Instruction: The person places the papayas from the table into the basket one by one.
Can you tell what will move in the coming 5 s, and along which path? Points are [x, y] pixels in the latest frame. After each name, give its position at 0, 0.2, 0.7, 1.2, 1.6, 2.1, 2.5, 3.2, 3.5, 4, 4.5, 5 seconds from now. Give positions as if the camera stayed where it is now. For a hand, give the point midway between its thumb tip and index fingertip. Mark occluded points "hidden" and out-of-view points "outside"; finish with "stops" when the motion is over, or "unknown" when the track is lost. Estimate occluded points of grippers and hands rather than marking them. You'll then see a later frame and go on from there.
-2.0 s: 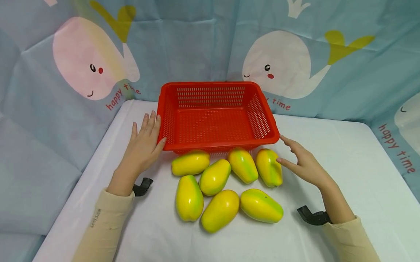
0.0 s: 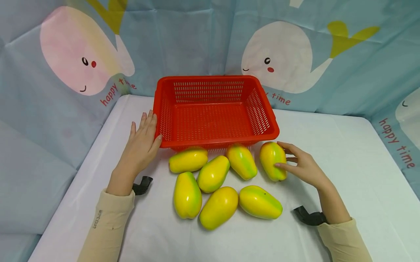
yellow-green papaya: [273, 161] [276, 160] [286, 155] [294, 147] [295, 139] [290, 128] [276, 118] [243, 107] [232, 106] [214, 106] [198, 110] [186, 118]
right hand: [273, 155] [277, 153] [288, 148] [298, 140] [299, 133] [294, 122] [280, 110] [246, 98] [233, 97] [213, 98] [195, 101] [182, 109]

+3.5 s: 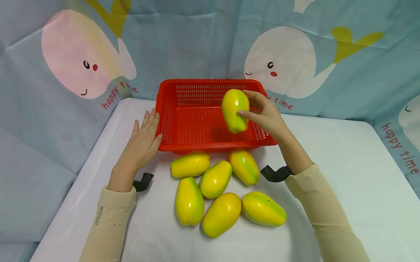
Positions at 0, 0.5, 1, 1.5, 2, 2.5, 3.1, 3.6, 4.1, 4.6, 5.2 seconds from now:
yellow-green papaya: [236, 111] [217, 111] [200, 114] [188, 122] [185, 125] [187, 129] [189, 131] stops
right hand: [236, 101] [216, 102] [198, 106] [184, 113] [180, 117] [181, 123] [185, 125] [188, 121] [198, 115] [221, 115] [242, 140]

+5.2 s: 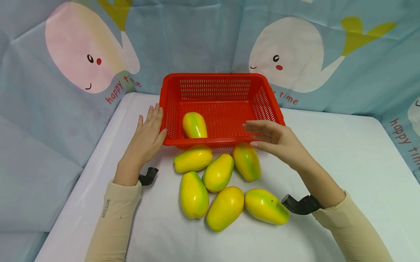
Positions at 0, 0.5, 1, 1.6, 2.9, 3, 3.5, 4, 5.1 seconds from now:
yellow-green papaya: [266, 207] [266, 207] [266, 207] [266, 207] [266, 206] [266, 206] [266, 205] [268, 201] [270, 190]
right hand: [246, 135] [259, 159] [269, 177] [264, 188] [261, 202] [260, 202] [260, 202] [264, 197] [269, 186]

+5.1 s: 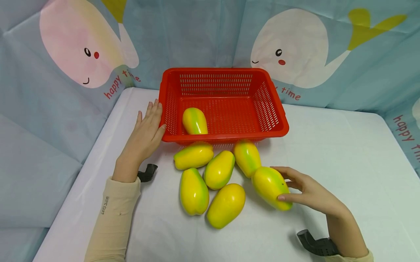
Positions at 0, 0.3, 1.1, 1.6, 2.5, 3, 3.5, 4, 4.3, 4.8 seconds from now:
yellow-green papaya: [272, 188] [273, 183] [275, 165] [270, 153] [257, 132] [248, 123] [241, 114] [236, 108] [231, 107] [224, 107]
right hand: [271, 184] [273, 179] [277, 161] [272, 150] [259, 128] [251, 118] [244, 109] [237, 103] [232, 103] [224, 102]

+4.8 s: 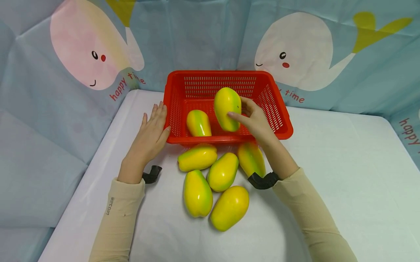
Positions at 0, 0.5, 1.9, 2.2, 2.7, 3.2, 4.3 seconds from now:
yellow-green papaya: [228, 109] [223, 110] [223, 123] stops
right hand: [228, 105] [221, 104] [220, 117] [221, 116] [228, 109] [242, 115] [265, 145]

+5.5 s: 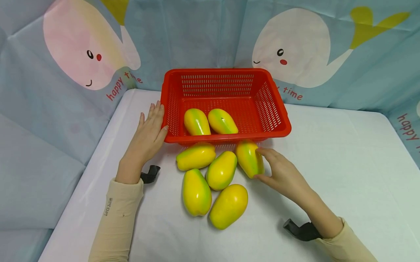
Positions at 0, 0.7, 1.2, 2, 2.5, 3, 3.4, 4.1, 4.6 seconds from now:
yellow-green papaya: [250, 159] [249, 159] [249, 159] [250, 160] [252, 160] [253, 160] [254, 161] [254, 157] [252, 149]
right hand: [253, 165] [251, 159] [250, 158] [249, 158] [252, 159] [251, 160] [253, 161] [255, 157] [255, 148]

